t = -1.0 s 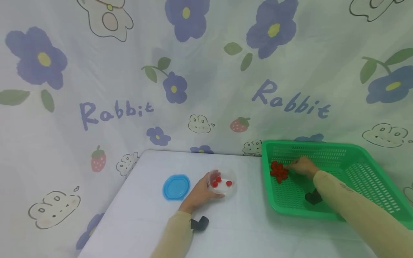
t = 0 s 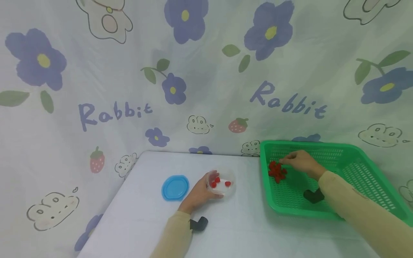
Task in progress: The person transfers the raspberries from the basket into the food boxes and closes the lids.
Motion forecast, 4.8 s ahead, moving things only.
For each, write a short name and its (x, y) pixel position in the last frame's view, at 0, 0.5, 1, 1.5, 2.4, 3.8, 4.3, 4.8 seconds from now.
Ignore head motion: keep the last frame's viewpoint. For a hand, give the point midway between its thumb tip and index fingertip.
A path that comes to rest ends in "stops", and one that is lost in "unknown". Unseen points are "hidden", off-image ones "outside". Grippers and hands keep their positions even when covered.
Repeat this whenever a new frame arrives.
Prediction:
red raspberry: (281, 163) (275, 161) (266, 164) (253, 167) (233, 174) (222, 182) (222, 184) (215, 188)
right hand: (276, 161) (269, 160) (260, 165) (248, 170) (228, 177) (216, 185) stops

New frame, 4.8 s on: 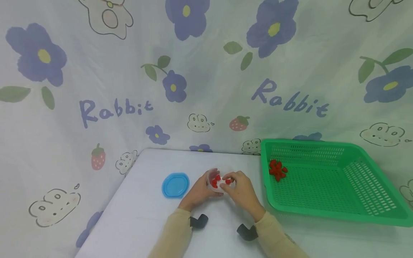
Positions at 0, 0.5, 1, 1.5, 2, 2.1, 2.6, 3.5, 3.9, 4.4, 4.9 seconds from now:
red raspberry: (285, 170) (285, 170) (285, 170) (285, 170) (285, 170) (285, 170) (285, 170) (285, 170) (283, 169) (283, 169) (285, 161)
right hand: (215, 184) (217, 177) (230, 166) (248, 155) (264, 146) (266, 145) (273, 149) (280, 165) (280, 171) (280, 171) (279, 163)

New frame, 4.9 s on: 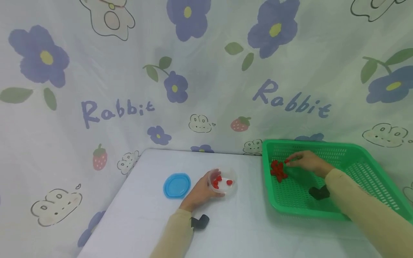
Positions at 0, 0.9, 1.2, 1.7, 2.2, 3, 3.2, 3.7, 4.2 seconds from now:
red raspberry: (286, 162) (275, 162) (268, 164) (253, 167) (241, 171) (227, 178) (225, 179) (222, 181) (222, 182)
right hand: (281, 164) (268, 164) (262, 166) (247, 170) (235, 174) (221, 181) (218, 181) (216, 184) (215, 185)

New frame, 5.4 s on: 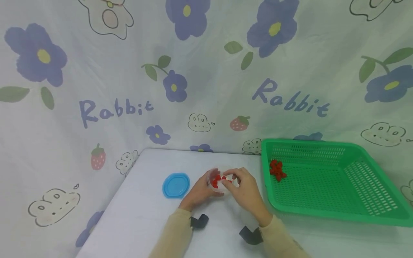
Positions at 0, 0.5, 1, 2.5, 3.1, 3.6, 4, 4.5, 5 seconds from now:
red raspberry: (284, 175) (284, 175) (284, 175) (284, 175) (284, 175) (284, 176) (283, 175) (284, 171) (284, 165)
right hand: (217, 179) (232, 168) (250, 159) (278, 157) (282, 170) (280, 176) (279, 178) (280, 172) (279, 165)

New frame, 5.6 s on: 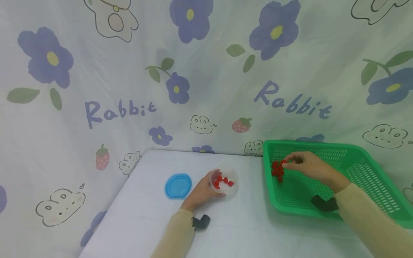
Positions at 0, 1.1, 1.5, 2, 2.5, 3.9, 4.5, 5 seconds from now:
red raspberry: (283, 163) (254, 171) (243, 176) (230, 181) (225, 183) hidden (230, 188) (230, 188)
right hand: (277, 165) (248, 175) (237, 179) (224, 185) (218, 186) (219, 180) (234, 170) (255, 161)

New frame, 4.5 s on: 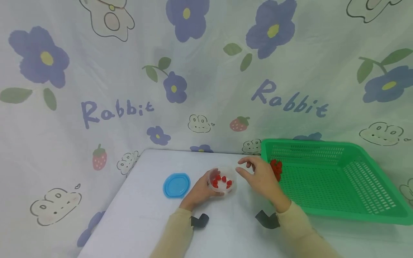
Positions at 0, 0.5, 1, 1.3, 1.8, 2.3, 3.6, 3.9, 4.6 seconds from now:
red raspberry: hidden hidden (280, 163) (280, 163) (280, 163) (280, 163) (279, 163) (278, 159) (272, 156)
right hand: (232, 168) (253, 159) (268, 152) (274, 151) (278, 155) (278, 161) (278, 163) (274, 160) (266, 156)

